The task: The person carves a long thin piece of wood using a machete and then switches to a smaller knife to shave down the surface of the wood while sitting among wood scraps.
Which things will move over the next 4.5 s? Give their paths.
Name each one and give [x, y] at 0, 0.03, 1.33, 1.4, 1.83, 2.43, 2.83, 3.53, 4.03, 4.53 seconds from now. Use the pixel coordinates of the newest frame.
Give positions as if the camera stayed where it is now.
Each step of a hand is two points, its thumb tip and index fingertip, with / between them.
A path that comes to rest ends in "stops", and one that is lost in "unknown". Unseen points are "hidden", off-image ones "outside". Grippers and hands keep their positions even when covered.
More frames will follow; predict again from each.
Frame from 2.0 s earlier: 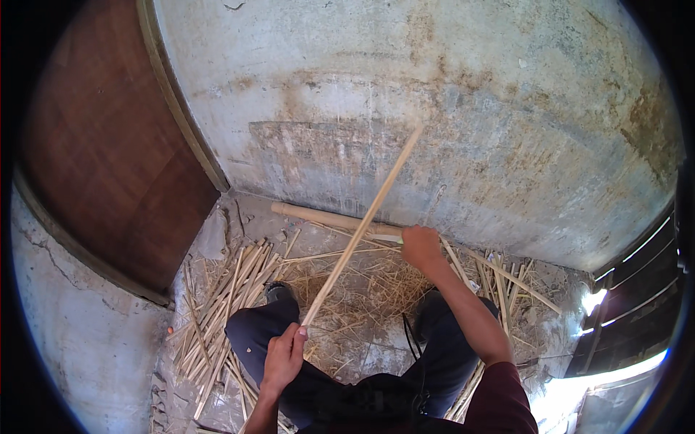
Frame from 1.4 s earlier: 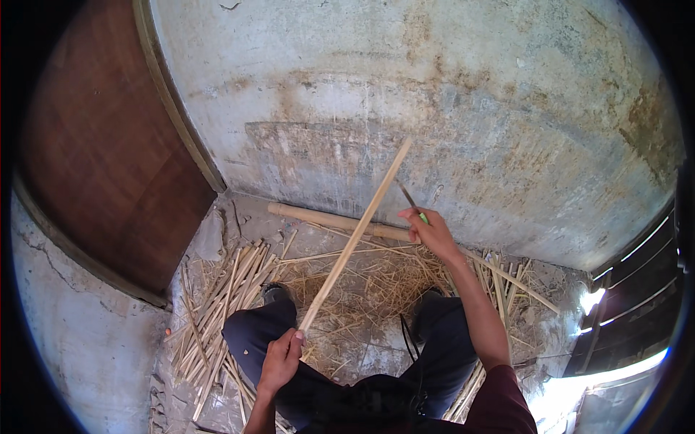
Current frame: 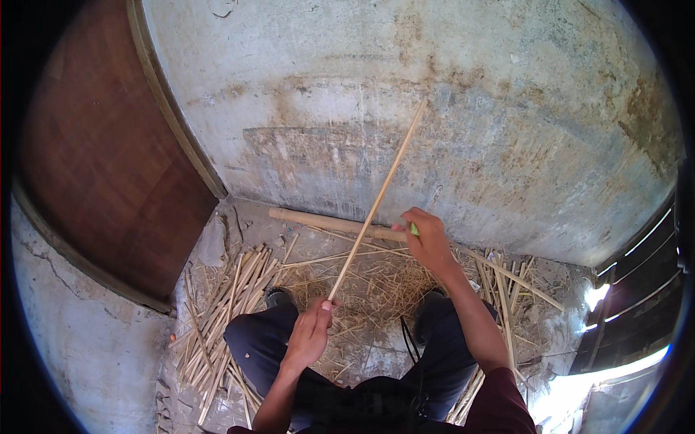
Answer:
long thin bamboo strip: [367, 225] [369, 224] [374, 232] [373, 232] [373, 230] [376, 247] [374, 262] [376, 264] [378, 272] [351, 258]
knife with green handle: [412, 227] [409, 230] [374, 260] [374, 258] [397, 235] [422, 205] [427, 198] [427, 200] [441, 194] [461, 241]
left hand: [326, 302]/[331, 316] [327, 302]/[331, 316] [347, 302]/[337, 307] [347, 301]/[336, 306] [346, 302]/[336, 307] [337, 328]/[328, 331] [330, 347]/[319, 349] [330, 347]/[318, 348] [330, 352]/[318, 353] [310, 338]/[302, 341]
right hand: [407, 225]/[399, 220] [406, 227]/[398, 221] [376, 263]/[373, 255] [376, 262]/[374, 254] [396, 240]/[395, 229] [421, 212]/[418, 205] [430, 202]/[427, 195] [428, 203]/[423, 196] [442, 200]/[440, 194] [462, 240]/[465, 242]

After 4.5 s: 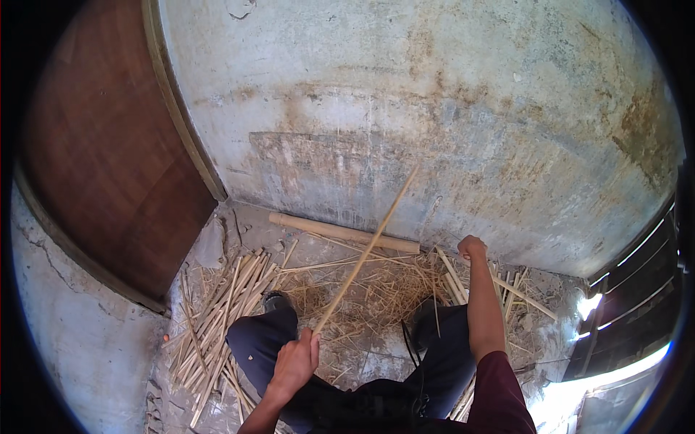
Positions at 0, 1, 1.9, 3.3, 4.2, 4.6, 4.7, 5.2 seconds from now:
long thin bamboo strip: [361, 261] [385, 264] [363, 252] [378, 247] [373, 248] [369, 252] [368, 253] [378, 256]
knife with green handle: [463, 250] [453, 208] [420, 229] [390, 257] [394, 244] [401, 233] stops
left hand: [318, 338]/[309, 341] [325, 327]/[334, 350] [321, 318]/[325, 339] [337, 317]/[336, 329] [337, 325]/[337, 343] [333, 330]/[332, 349] [332, 330]/[331, 349] [339, 328]/[335, 343]
right hand: [464, 249]/[466, 251] [429, 202]/[422, 197] [418, 227]/[417, 212] [390, 257]/[385, 250] [392, 243]/[392, 242] [400, 232]/[400, 230] stops

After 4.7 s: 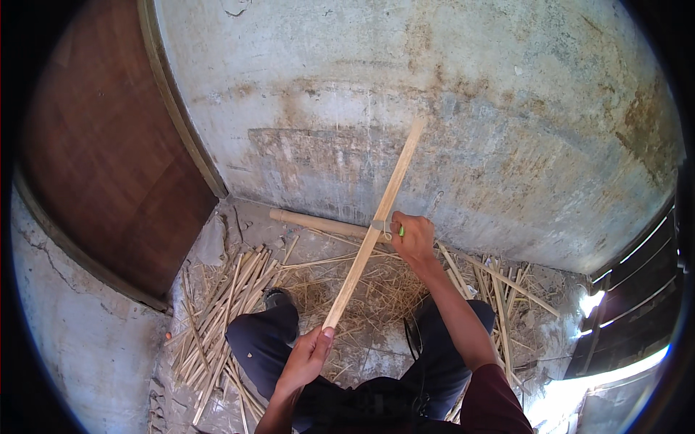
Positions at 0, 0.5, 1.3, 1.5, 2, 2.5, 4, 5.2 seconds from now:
long thin bamboo strip: [364, 251] [374, 254] [380, 262] [377, 259] [387, 268] [378, 276] [354, 283] [336, 309]
knife with green handle: [397, 230] [401, 230] [435, 205] [430, 207] [434, 206] [443, 194] [442, 197] [397, 228]
left hand: [328, 330]/[327, 348] [335, 327]/[332, 342] [332, 344]/[329, 360] [328, 342]/[325, 359] [338, 344]/[333, 357] [328, 352]/[323, 366] [319, 319]/[309, 296] [371, 243]/[371, 257]
right hand: [396, 229]/[396, 227] [398, 228]/[396, 226] [431, 201]/[428, 197] [430, 200]/[428, 200] [431, 202]/[432, 205] [443, 196]/[440, 188] [416, 194]/[414, 200] [397, 229]/[396, 226]

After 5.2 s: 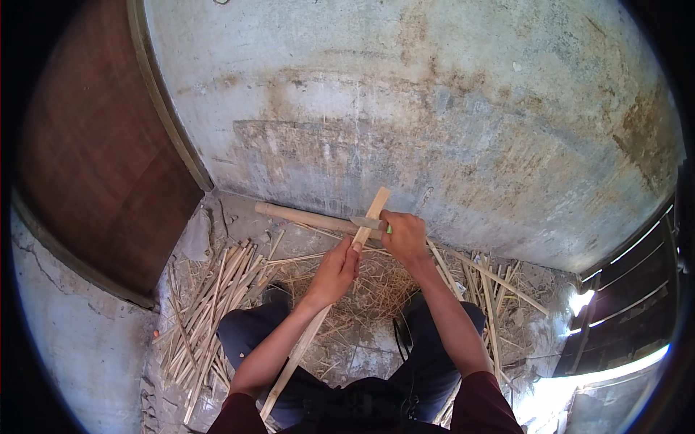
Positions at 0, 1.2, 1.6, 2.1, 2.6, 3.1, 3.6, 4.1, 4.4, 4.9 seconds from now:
long thin bamboo strip: [321, 311] [313, 316] [319, 324] [312, 322] [309, 321] [312, 324] [311, 327] [316, 330] [337, 342] [307, 332]
knife with green handle: [386, 227] [382, 231] [375, 238] [376, 229] [410, 214] [370, 243] [364, 249] [354, 253] [412, 211] [381, 234]
left hand: [358, 243]/[358, 258] [338, 264]/[345, 278] [346, 268]/[349, 281] [341, 265]/[343, 281] [334, 268]/[343, 284] [336, 267]/[340, 284] [341, 271]/[333, 274] [340, 276]/[329, 279] [364, 301]/[355, 300] [340, 278]/[338, 285]
right hand: [386, 227]/[384, 224] [382, 232]/[378, 229] [375, 235]/[376, 235] [378, 230]/[378, 228] [407, 212]/[406, 209] [372, 242]/[369, 240] [365, 252]/[362, 247] [357, 257]/[355, 254] [407, 217]/[406, 214] [380, 234]/[377, 229]

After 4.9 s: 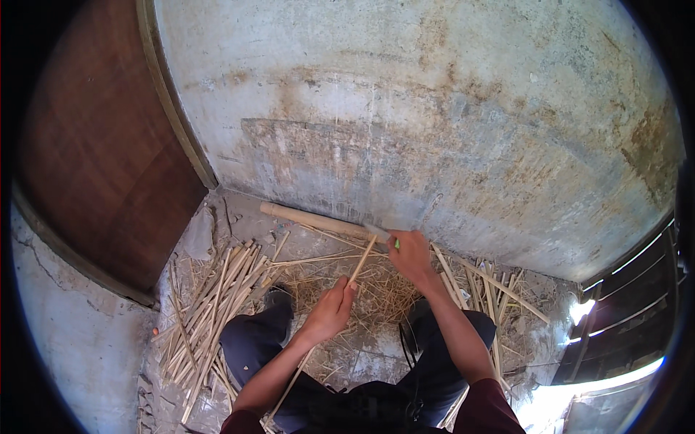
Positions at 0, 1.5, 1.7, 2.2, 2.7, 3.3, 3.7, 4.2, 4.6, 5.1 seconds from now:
knife with green handle: [393, 241] [411, 225] [413, 234] [414, 235] [380, 245] [371, 261] [376, 262] [368, 262] [374, 256] [417, 238]
left hand: [352, 286]/[348, 293] [350, 283]/[345, 305] [353, 282]/[348, 305] [357, 282]/[362, 298] [343, 275]/[350, 290] [341, 275]/[347, 290] [346, 278]/[347, 289] [348, 278]/[347, 286] [350, 279]/[347, 288] [354, 287]/[350, 292]
right hand: [392, 241]/[389, 236] [403, 232]/[392, 229] [396, 231]/[385, 230] [383, 239]/[383, 240] [378, 256]/[382, 246] [372, 269]/[372, 255] [381, 268]/[376, 259] [371, 270]/[369, 264] [376, 262]/[375, 256] [409, 242]/[411, 240]

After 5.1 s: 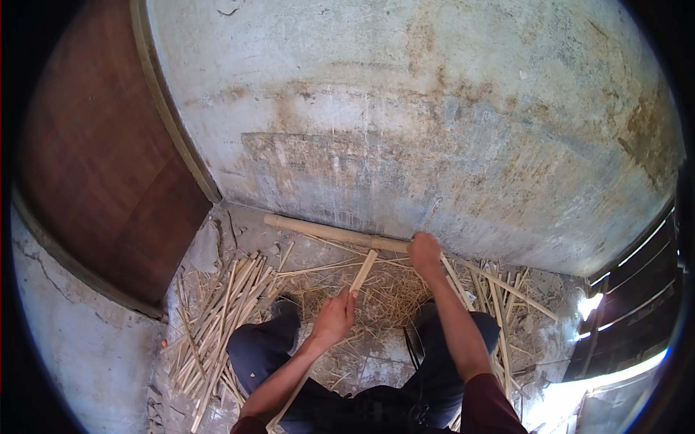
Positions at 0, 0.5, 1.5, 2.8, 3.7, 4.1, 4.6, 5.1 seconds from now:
long thin bamboo strip: [314, 355] [310, 353] [316, 353] [310, 353] [251, 309] [225, 222] [194, 227] [205, 159]
knife with green handle: [413, 243] [374, 260] [365, 271] [394, 244] [404, 237] [414, 245] [388, 261] [405, 239]
left hand: [351, 294]/[347, 299] [343, 287]/[342, 299] [346, 287]/[346, 300] [345, 289]/[346, 305] [341, 272]/[327, 273] [349, 304]/[343, 292] [330, 250]/[322, 236] [328, 271]/[325, 258]
right hand: [405, 247]/[406, 246] [377, 263]/[374, 259] [368, 275]/[367, 271] [370, 248]/[367, 251] [380, 245]/[382, 249] [400, 234]/[400, 237] [371, 254]/[366, 259] [386, 241]/[380, 233]

